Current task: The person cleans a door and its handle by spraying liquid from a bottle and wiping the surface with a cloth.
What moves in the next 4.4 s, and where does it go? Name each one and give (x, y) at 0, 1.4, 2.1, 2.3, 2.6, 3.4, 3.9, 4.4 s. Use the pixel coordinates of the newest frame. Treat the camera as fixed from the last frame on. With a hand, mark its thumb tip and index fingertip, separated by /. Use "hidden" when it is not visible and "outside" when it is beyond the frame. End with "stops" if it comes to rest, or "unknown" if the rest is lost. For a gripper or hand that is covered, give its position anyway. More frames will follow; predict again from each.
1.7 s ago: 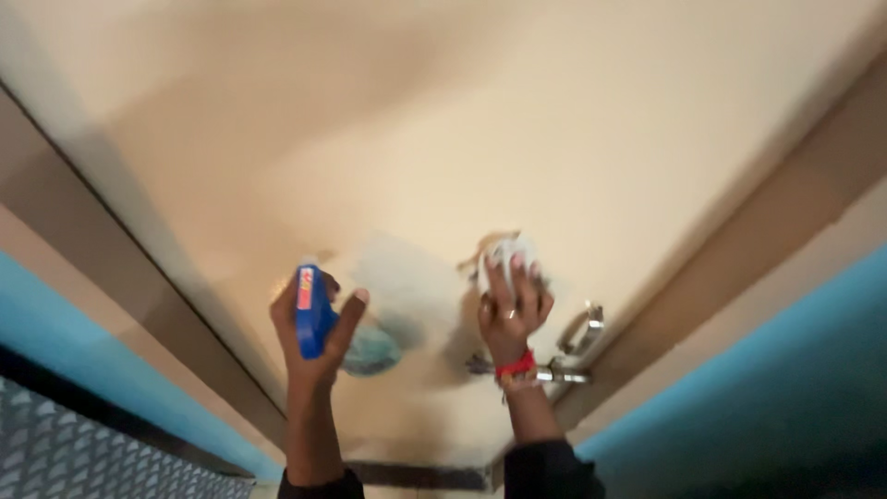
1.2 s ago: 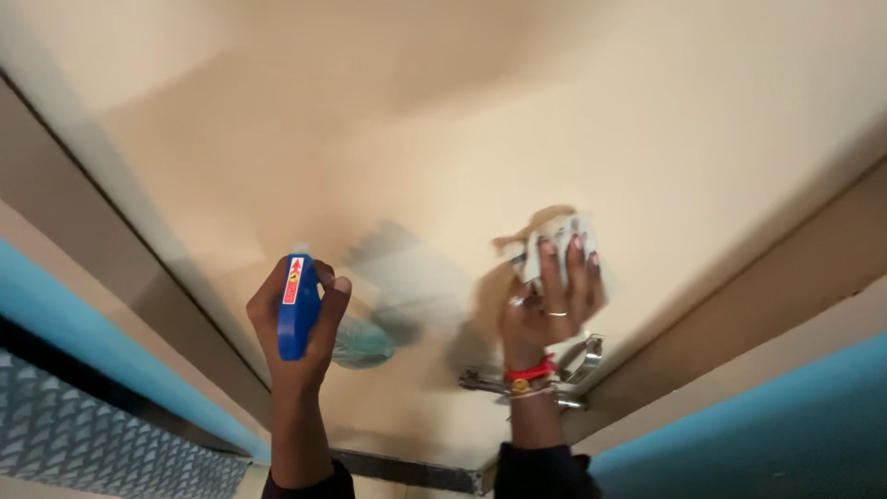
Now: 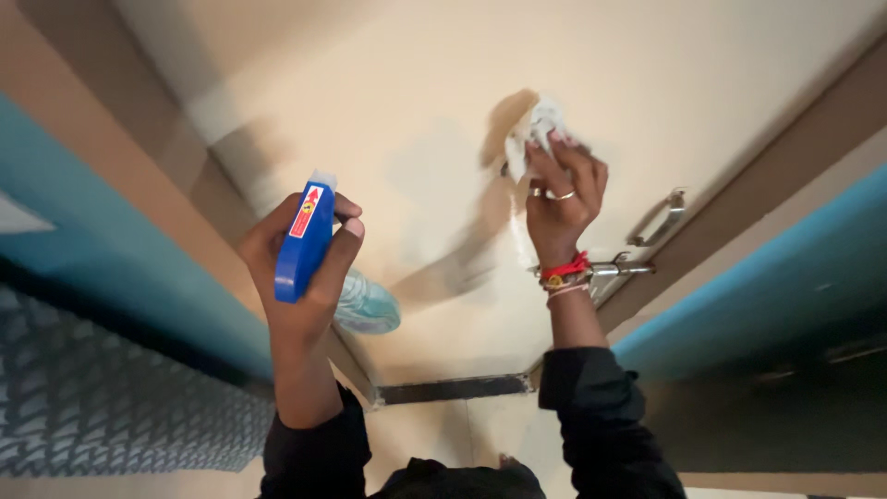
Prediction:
spray bottle with blue trigger head: (310, 247) (355, 231) (342, 216) (348, 220) (336, 236) (365, 213) (351, 225) (375, 241)
white cleaning cloth: (536, 134) (590, 118) (544, 75) (509, 92) (469, 130) (500, 118) (495, 149) (531, 125)
left hand: (354, 226)/(349, 220) (385, 228)/(390, 211) (375, 206)/(372, 202) (381, 201)/(379, 204) (366, 213)/(364, 207) (398, 193)/(395, 188) (383, 203)/(381, 198) (411, 218)/(395, 238)
right hand: (544, 173)/(534, 145) (575, 144)/(592, 121) (540, 124)/(550, 78) (502, 145)/(509, 99) (484, 168)/(471, 126) (499, 147)/(506, 115) (487, 174)/(489, 141) (530, 161)/(536, 115)

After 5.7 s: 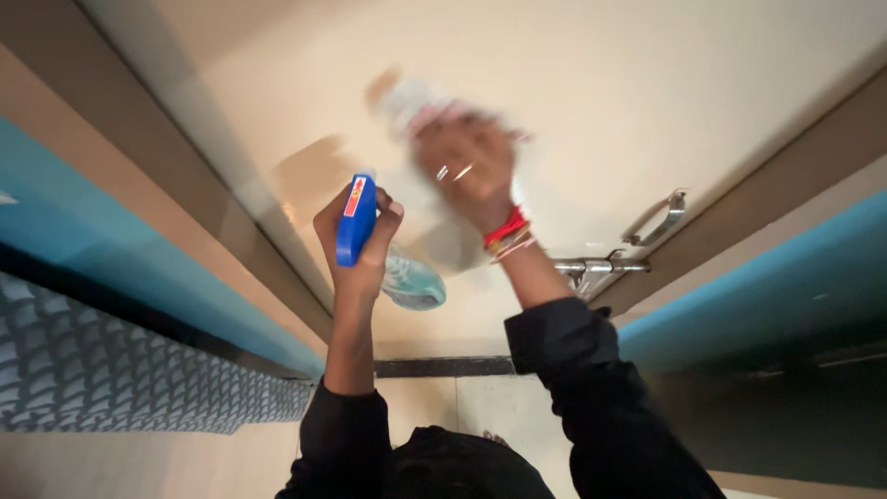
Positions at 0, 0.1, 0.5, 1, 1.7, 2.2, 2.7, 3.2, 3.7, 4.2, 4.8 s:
spray bottle with blue trigger head: (360, 227) (362, 225) (353, 236) (353, 224) (370, 225) (375, 225) (361, 235) (363, 231) (358, 239) (372, 240) (379, 240)
white cleaning cloth: (423, 114) (416, 158) (691, 18) (518, 79) (541, 164) outside (613, 89) (474, 115) outside (548, 134) (552, 133)
left hand: (396, 206)/(388, 208) (399, 207)/(387, 210) (387, 217)/(376, 226) (392, 211)/(380, 210) (405, 216)/(397, 211) (412, 210)/(401, 206) (396, 223)/(386, 215) (398, 217)/(395, 213) (395, 226)/(392, 215) (403, 229)/(401, 220) (410, 225)/(409, 220)
right hand: (428, 145)/(425, 148) (420, 178)/(413, 174) (676, 33)/(717, 12) (511, 112)/(524, 93) (516, 176)/(564, 142) (516, 9)/outside (585, 123)/(633, 85) (471, 150)/(457, 114) (626, 41)/outside (537, 161)/(548, 131) (517, 152)/(554, 119)

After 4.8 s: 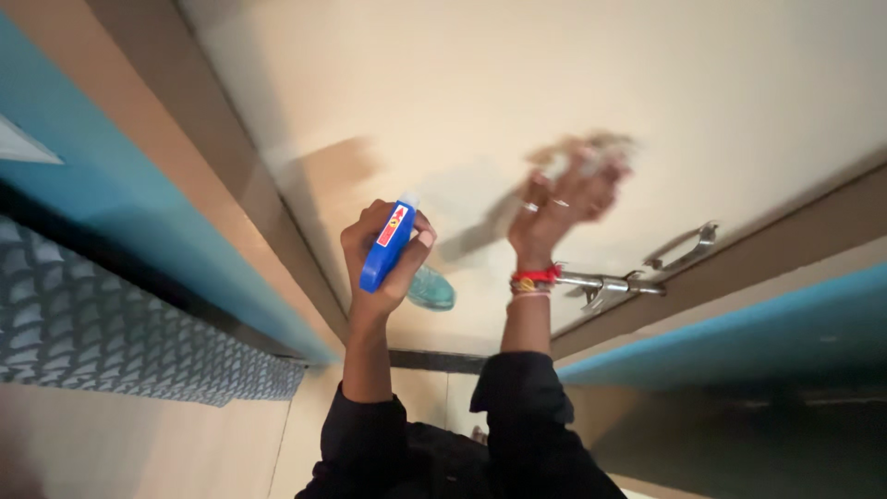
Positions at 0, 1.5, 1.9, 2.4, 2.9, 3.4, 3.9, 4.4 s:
spray bottle with blue trigger head: (391, 251) (413, 258) (402, 253) (422, 249) (411, 233) (413, 241) (413, 247) (406, 239)
white cleaning cloth: (582, 155) (594, 181) (554, 177) (534, 189) (558, 175) (559, 184) (546, 181) (563, 64)
left hand: (425, 240)/(425, 235) (448, 251)/(450, 243) (434, 247)/(432, 237) (460, 250)/(448, 245) (450, 230)/(443, 219) (446, 246)/(438, 238) (447, 251)/(431, 243) (440, 240)/(433, 230)
right hand: (542, 169)/(587, 142) (570, 199)/(583, 177) (539, 199)/(568, 172) (515, 232)/(537, 187) (534, 208)/(541, 188) (532, 210)/(548, 192) (526, 205)/(537, 189) (536, 113)/(558, 68)

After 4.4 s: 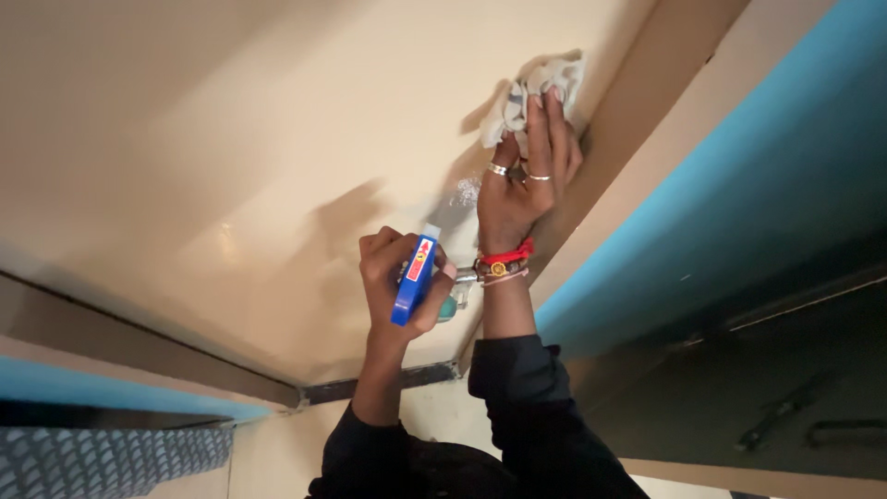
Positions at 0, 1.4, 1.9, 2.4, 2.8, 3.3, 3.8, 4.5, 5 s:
spray bottle with blue trigger head: (416, 283) (431, 281) (424, 284) (419, 283) (412, 281) (409, 275) (403, 272) (399, 277) (389, 280)
white cleaning cloth: (535, 97) (552, 164) (525, 108) (612, 64) (466, 94) (549, 168) (598, 104) (570, 85) (486, 109)
left hand: (449, 277)/(441, 269) (461, 273)/(465, 266) (453, 277)/(457, 266) (447, 272)/(454, 262) (442, 274)/(446, 263) (435, 258)/(432, 248) (430, 256)/(430, 247) (425, 263)/(429, 253) (415, 272)/(418, 258)
right hand: (513, 141)/(534, 103) (538, 189)/(568, 155) (499, 146)/(529, 99) (581, 98)/(645, 49) (432, 134)/(455, 72) (527, 190)/(555, 156) (563, 125)/(609, 101) (526, 118)/(588, 93) (440, 140)/(482, 114)

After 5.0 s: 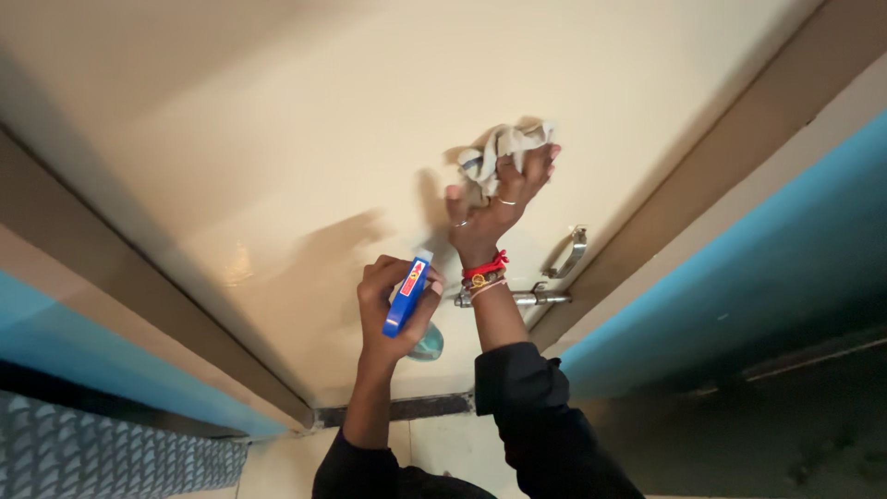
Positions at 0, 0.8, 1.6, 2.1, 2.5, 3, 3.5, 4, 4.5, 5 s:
spray bottle with blue trigger head: (407, 299) (405, 300) (423, 296) (432, 299) (431, 297) (430, 295) (425, 298) (428, 294) (416, 300) (411, 303)
white cleaning cloth: (502, 151) (569, 141) (549, 163) (540, 157) (537, 155) (558, 175) (556, 127) (525, 154) (551, 126) (589, 106)
left hand: (432, 293)/(436, 280) (433, 290)/(434, 278) (448, 284)/(449, 274) (455, 289)/(460, 278) (453, 285)/(457, 274) (452, 282)/(455, 274) (450, 284)/(451, 276) (452, 284)/(456, 276) (439, 287)/(444, 275) (434, 291)/(437, 279)
right hand: (461, 176)/(498, 156) (528, 158)/(569, 119) (515, 167)/(549, 140) (522, 168)/(567, 136) (524, 166)/(530, 152) (566, 188)/(578, 168) (556, 138)/(571, 123) (503, 168)/(512, 144) (515, 142)/(549, 111) (562, 131)/(603, 94)

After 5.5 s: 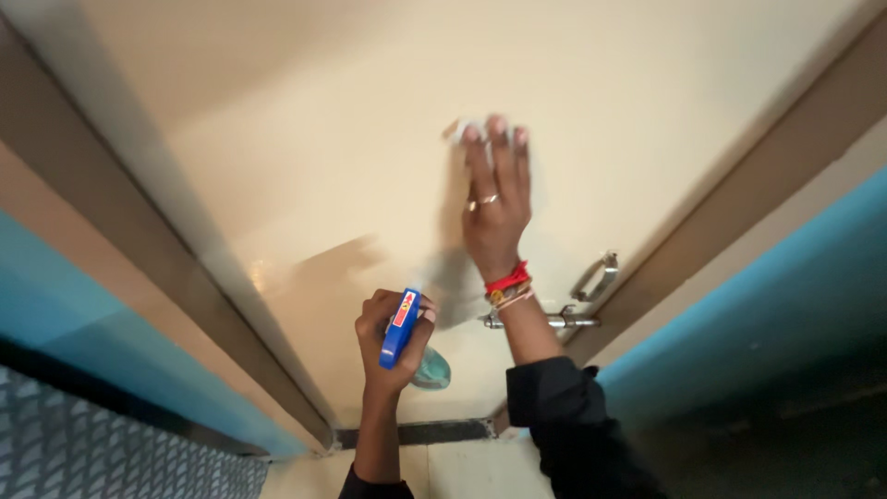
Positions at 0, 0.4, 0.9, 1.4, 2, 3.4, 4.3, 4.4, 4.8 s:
spray bottle with blue trigger head: (403, 331) (393, 339) (371, 330) (391, 329) (431, 321) (417, 323) (410, 334) stops
white cleaning cloth: (485, 139) (509, 227) (514, 246) (559, 221) (529, 239) (520, 197) (509, 254) (510, 256) (469, 256)
left hand: (428, 317)/(428, 307) (422, 329)/(423, 321) (399, 321)/(397, 311) (418, 318)/(412, 315) (460, 310)/(445, 311) (449, 309)/(430, 315) (446, 328)/(428, 332) (445, 323)/(429, 325) (443, 323)/(432, 319)
right hand: (490, 167)/(472, 129) (494, 245)/(502, 212) (501, 261)/(522, 246) (544, 229)/(564, 224) (514, 253)/(526, 256) (501, 213)/(506, 207) (496, 278)/(514, 259) (497, 280)/(514, 260) (459, 279)/(471, 264)

